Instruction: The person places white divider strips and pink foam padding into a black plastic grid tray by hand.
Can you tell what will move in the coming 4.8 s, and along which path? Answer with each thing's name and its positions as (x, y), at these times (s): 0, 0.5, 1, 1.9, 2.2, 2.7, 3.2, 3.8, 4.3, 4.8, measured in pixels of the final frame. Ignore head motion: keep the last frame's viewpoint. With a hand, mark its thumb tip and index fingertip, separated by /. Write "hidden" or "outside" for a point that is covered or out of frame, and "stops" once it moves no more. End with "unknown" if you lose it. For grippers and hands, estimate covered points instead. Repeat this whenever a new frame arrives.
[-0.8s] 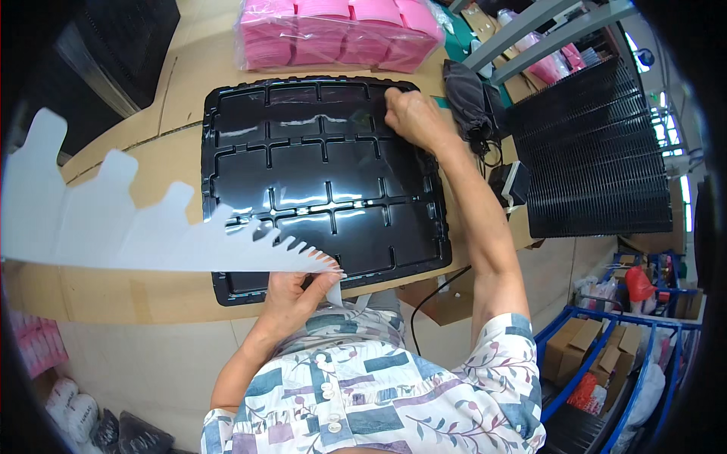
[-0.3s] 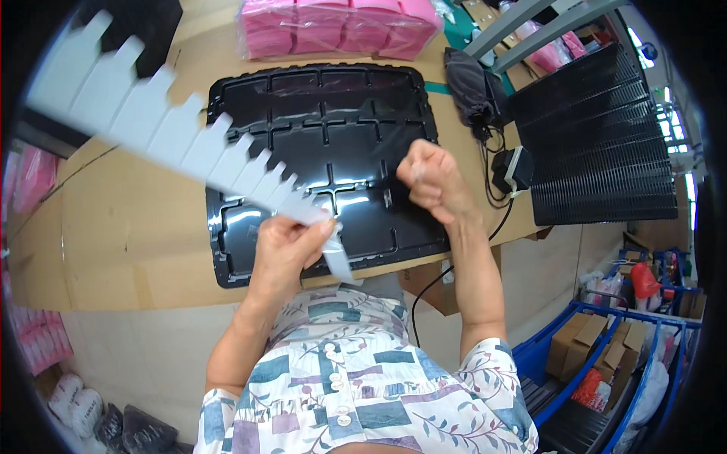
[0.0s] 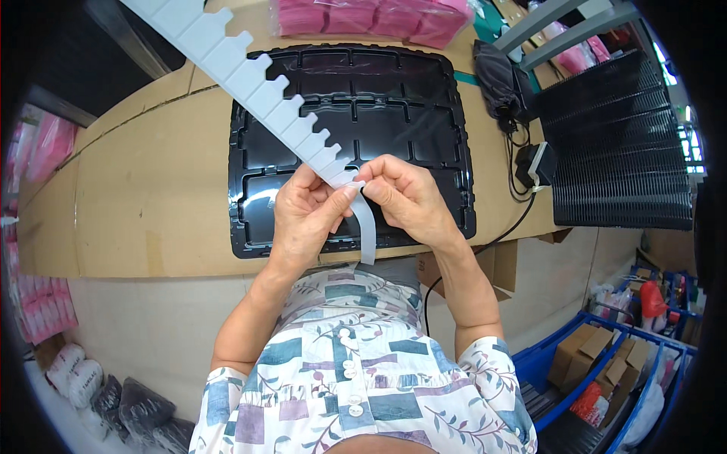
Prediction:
long white notched strip: (278, 113) (278, 118) (234, 144) (183, 162) (195, 161) (211, 178) (207, 165) (86, 196) (117, 78) (117, 78)
left hand: (353, 190)/(346, 166) (344, 175)/(345, 179) (309, 177)/(313, 175) (274, 201)/(278, 204) (276, 203)/(280, 206) (277, 208)/(283, 211) (275, 205)/(279, 208) (148, 231)/(144, 217) (293, 233)/(294, 207) unknown
right hand: (366, 184)/(363, 190) (359, 197)/(369, 196) (343, 199)/(345, 199) (296, 77)/(305, 76) (300, 78)/(308, 74) (297, 82)/(307, 75) (288, 87)/(298, 81) (499, 237)/(503, 241) (492, 273)/(492, 272) (528, 253)/(530, 244)

